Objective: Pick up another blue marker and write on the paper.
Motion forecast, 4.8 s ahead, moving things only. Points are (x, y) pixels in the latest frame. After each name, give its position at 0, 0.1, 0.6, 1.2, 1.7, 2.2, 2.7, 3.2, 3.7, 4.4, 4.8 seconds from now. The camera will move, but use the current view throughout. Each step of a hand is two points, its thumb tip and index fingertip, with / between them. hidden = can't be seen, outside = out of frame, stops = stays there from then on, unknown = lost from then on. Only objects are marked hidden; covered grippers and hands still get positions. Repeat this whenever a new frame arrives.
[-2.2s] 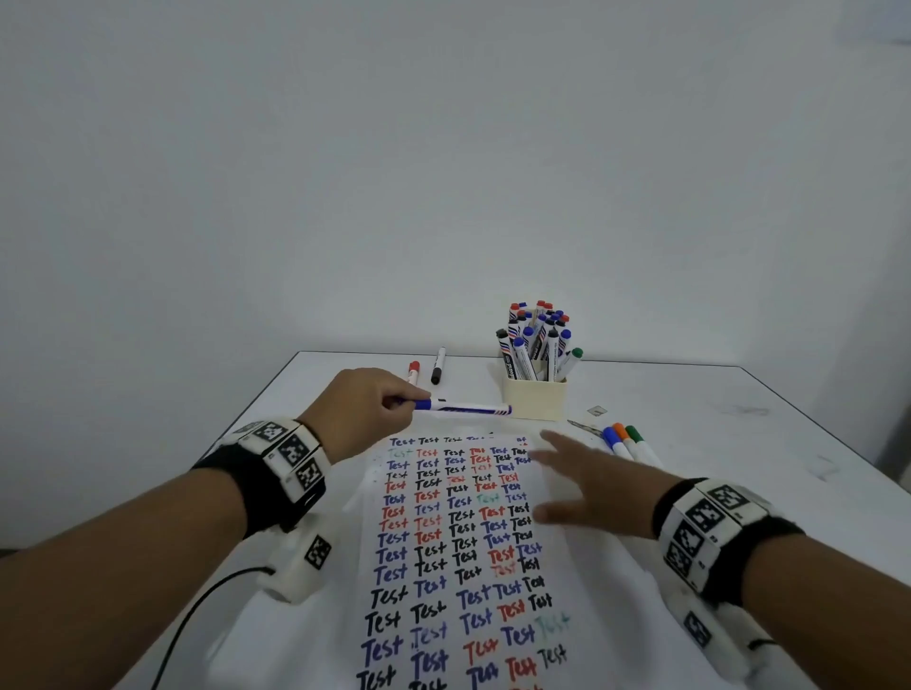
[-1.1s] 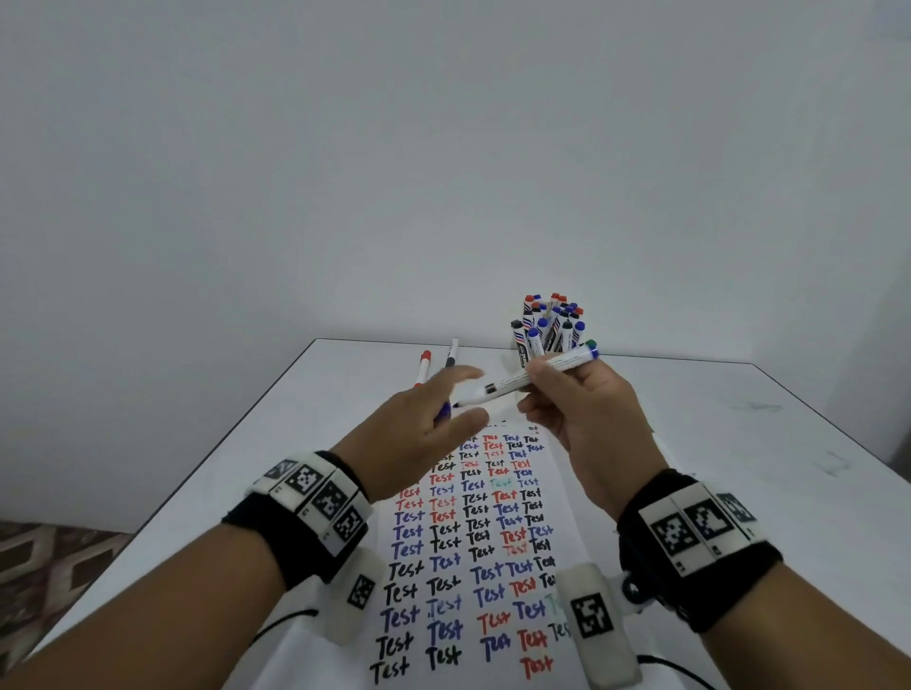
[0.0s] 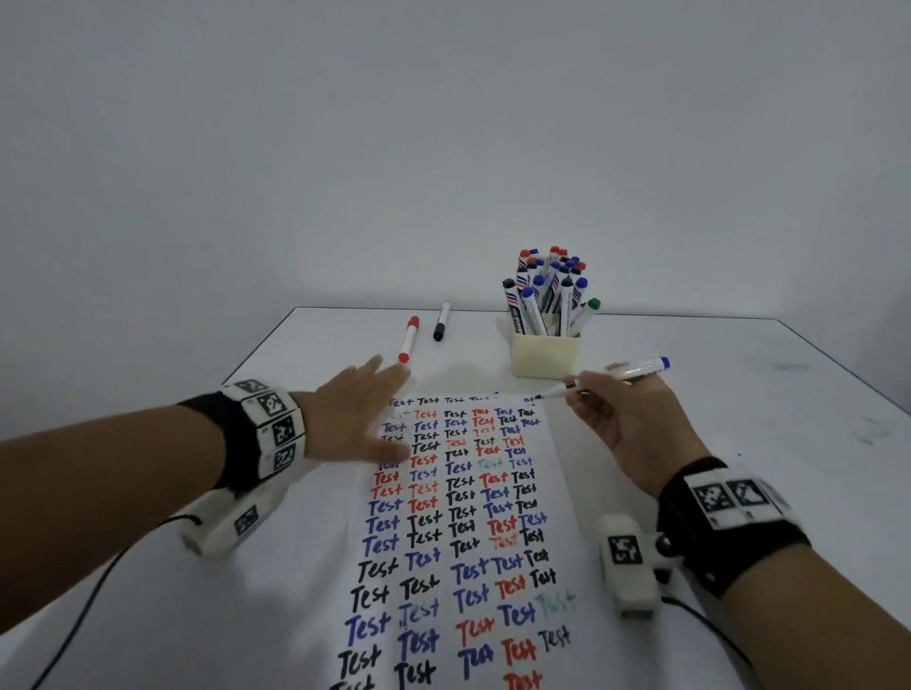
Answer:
blue marker: (605, 378) (600, 374) (587, 388) (580, 391) (582, 390) (587, 389) (592, 388) (594, 382) (601, 379) (577, 374) (575, 383)
blue marker cap: (354, 387) (355, 388) (355, 388) (355, 388) (355, 388) (355, 388) (355, 388) (355, 388) (400, 384) (475, 379) (508, 388)
left hand: (418, 456)/(405, 369) (419, 494)/(415, 401) (421, 504)/(420, 414) (419, 503)/(421, 413) (426, 506)/(421, 414) (422, 505)/(420, 414) (419, 503)/(421, 412) (427, 501)/(421, 415) (402, 384)/(377, 363) (473, 383)/(478, 377) (504, 390)/(510, 386)
right hand: (588, 373)/(592, 374) (574, 380)/(579, 367) (554, 400)/(558, 399) (552, 403)/(554, 405) (556, 399)/(556, 401) (560, 399)/(562, 404) (565, 399)/(565, 403) (563, 392)/(574, 383) (586, 383)/(582, 377) (581, 375)/(583, 366) (576, 380)/(571, 374)

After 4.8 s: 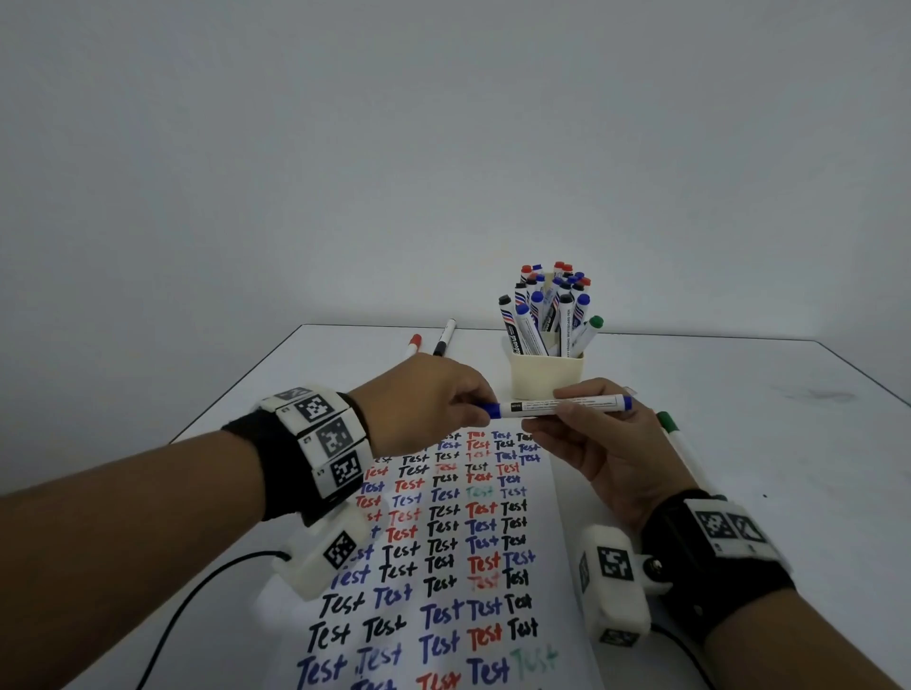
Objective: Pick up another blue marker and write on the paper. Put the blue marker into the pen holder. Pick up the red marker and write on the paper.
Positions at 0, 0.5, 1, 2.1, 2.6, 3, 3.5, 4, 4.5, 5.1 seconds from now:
blue marker: (564, 407) (569, 396) (580, 397) hidden hidden hidden hidden hidden hidden hidden
blue marker cap: (491, 411) (502, 401) (515, 396) hidden hidden hidden hidden hidden hidden hidden
red marker: (413, 347) (413, 347) (413, 347) (413, 347) (413, 347) (413, 347) (405, 356) (370, 402) (392, 390) (485, 389)
left hand: (486, 413)/(495, 409) (487, 391)/(496, 400) (415, 483)/(396, 386) (384, 507)/(376, 418) (386, 503)/(377, 417) (390, 426)/(390, 376) (375, 375)/(403, 370) (359, 417)/(353, 394) (346, 393)/(343, 396) (449, 392)/(449, 405)
right hand: (564, 404)/(560, 397) (575, 393)/(562, 385) (588, 391)/(593, 377) (529, 334)/(546, 268) (494, 557)/(501, 453) (493, 555)/(502, 453) (494, 560)/(500, 456) (494, 558)/(502, 456) (493, 541)/(502, 439) (459, 394)/(473, 383)

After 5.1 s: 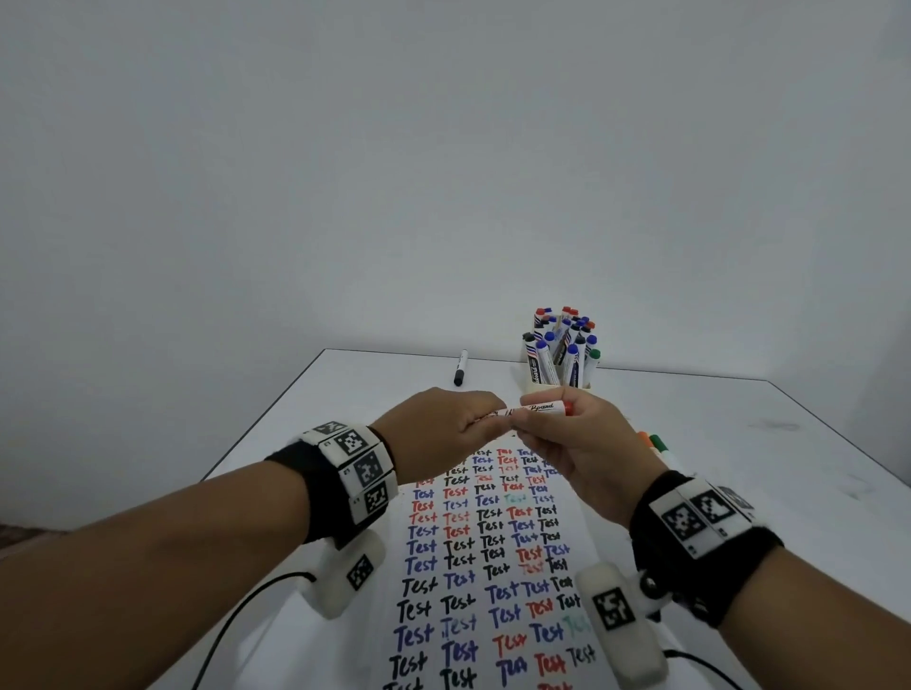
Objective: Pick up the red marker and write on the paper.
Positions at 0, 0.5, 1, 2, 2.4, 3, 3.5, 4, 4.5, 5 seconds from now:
red marker: (527, 411) (536, 407) (574, 438) (601, 452) (598, 455) (599, 454) (601, 454) (605, 453) (621, 444) (596, 436)
red marker cap: hidden (440, 427) (386, 424) (382, 431) (382, 431) (382, 431) (382, 431) (382, 431) (386, 431) (390, 432)
left hand: (513, 412)/(502, 423) (479, 436)/(472, 415) (392, 432)/(400, 408) (451, 523)/(449, 451) (452, 525)/(450, 451) (448, 524)/(449, 451) (449, 523)/(449, 450) (447, 524)/(450, 451) (457, 490)/(451, 432) (385, 436)/(385, 436)
right hand: (517, 414)/(524, 406) (535, 407)/(541, 398) (580, 433)/(575, 433) (566, 462)/(575, 458) (564, 465)/(571, 460) (568, 463)/(575, 462) (572, 462)/(578, 462) (575, 464)/(580, 464) (586, 449)/(596, 446) (592, 438)/(597, 428)

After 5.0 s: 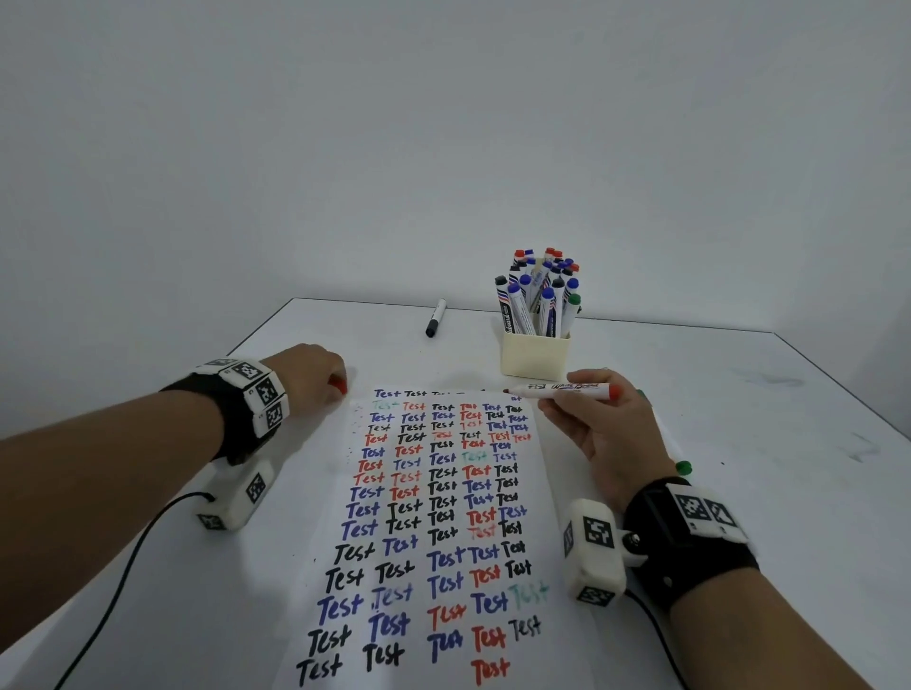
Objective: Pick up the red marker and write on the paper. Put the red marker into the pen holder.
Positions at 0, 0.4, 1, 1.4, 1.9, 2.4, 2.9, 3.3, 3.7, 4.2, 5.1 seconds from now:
red marker: (564, 390) (550, 387) (545, 389) (545, 385) (546, 395) (567, 363) (544, 258) hidden hidden hidden hidden
red marker cap: (340, 384) (445, 379) (486, 384) (491, 375) (490, 394) (516, 378) (525, 289) hidden hidden hidden hidden
left hand: (339, 389)/(341, 389) (439, 381)/(450, 381) (485, 388)/(493, 382) (490, 377)/(497, 374) (498, 403)/(498, 389) (390, 455)/(372, 389) (388, 465)/(376, 392) (385, 464)/(376, 392) (384, 465)/(378, 391) (401, 395)/(383, 374) (436, 345)/(424, 331)
right hand: (561, 392)/(568, 381) (560, 389)/(561, 378) (556, 390)/(555, 380) (556, 390)/(548, 376) (555, 392)/(552, 383) (583, 350)/(596, 331) (549, 235)/(547, 213) (546, 273)/(542, 279) (510, 305)/(524, 256) (505, 522)/(508, 427) (505, 524)/(504, 431)

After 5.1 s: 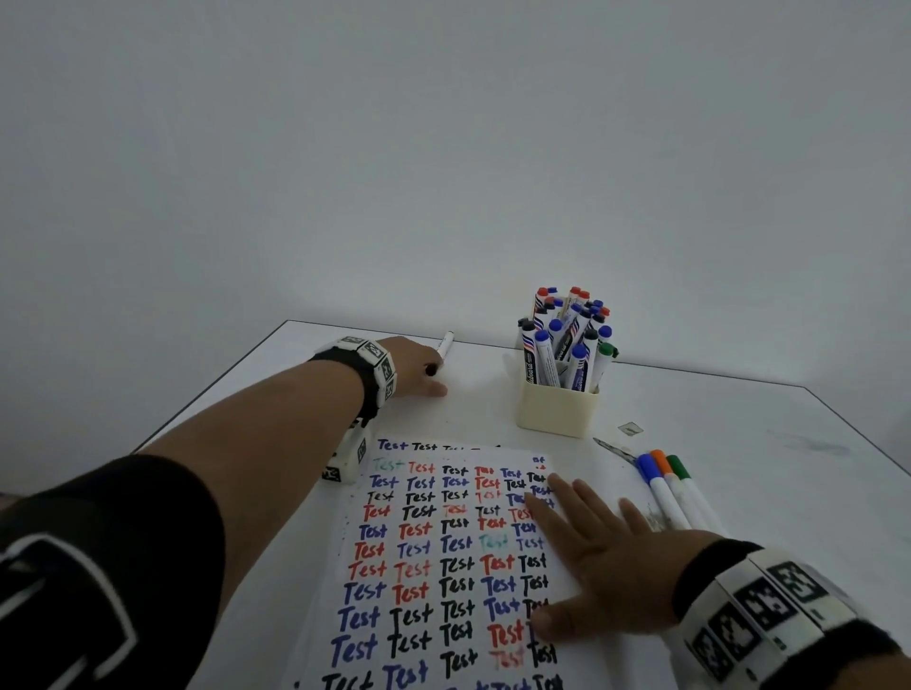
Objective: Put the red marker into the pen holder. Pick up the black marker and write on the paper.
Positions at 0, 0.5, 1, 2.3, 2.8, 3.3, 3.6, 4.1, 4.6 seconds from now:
black marker: (440, 353) (427, 390) (460, 427) (591, 422) (615, 487) (618, 488) (619, 499) (617, 514) (615, 519)
black marker cap: (431, 368) (398, 398) (401, 446) (414, 419) (393, 413) (388, 422) stops
left hand: (446, 388)/(432, 370) (399, 400)/(402, 379) (397, 444)/(419, 436) (416, 425)/(423, 400) (391, 411)/(394, 411) (419, 442)/(411, 394) (416, 536)/(399, 430) (412, 553)/(403, 455) (414, 557)/(404, 455)
right hand: (533, 637)/(525, 502) (533, 630)/(528, 497) (499, 556)/(527, 446) (590, 423)/(590, 415) (615, 484)/(615, 481) (618, 479)/(606, 474) (594, 500)/(593, 489) (593, 508)/(596, 517) (592, 514)/(596, 525)

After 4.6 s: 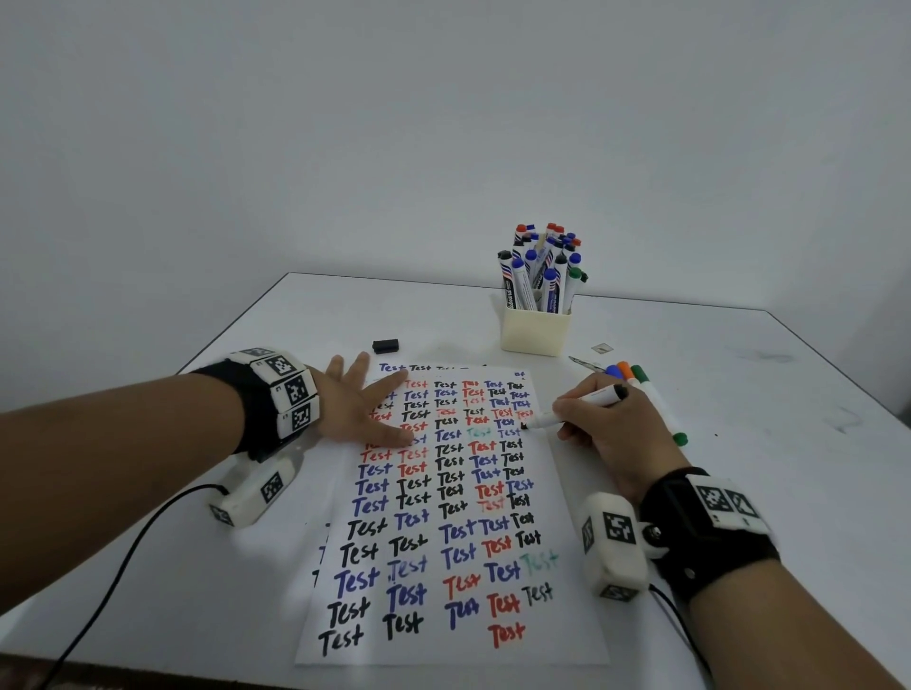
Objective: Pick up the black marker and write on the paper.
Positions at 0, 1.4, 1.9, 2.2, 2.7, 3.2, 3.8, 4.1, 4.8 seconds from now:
black marker: (578, 407) (588, 403) (591, 394) (586, 391) (573, 381) (573, 377) (564, 380) (569, 376) (558, 359)
black marker cap: (386, 346) (386, 346) (386, 346) (386, 346) (390, 350) (490, 361) (511, 369) (515, 360) (509, 364)
left hand: (414, 445)/(402, 374) (413, 444)/(400, 373) (410, 443)/(399, 374) (427, 412)/(393, 371) (387, 352)/(379, 352) (483, 359)/(495, 357) (495, 362)/(504, 374) (478, 357)/(508, 362) (417, 416)/(390, 359)
right hand: (559, 403)/(562, 411) (569, 400)/(573, 405) (573, 391)/(575, 391) (570, 390)/(580, 384) (577, 381)/(577, 373) (580, 374)/(581, 368) (570, 381)/(570, 373) (575, 375)/(573, 370) (574, 357)/(598, 332)

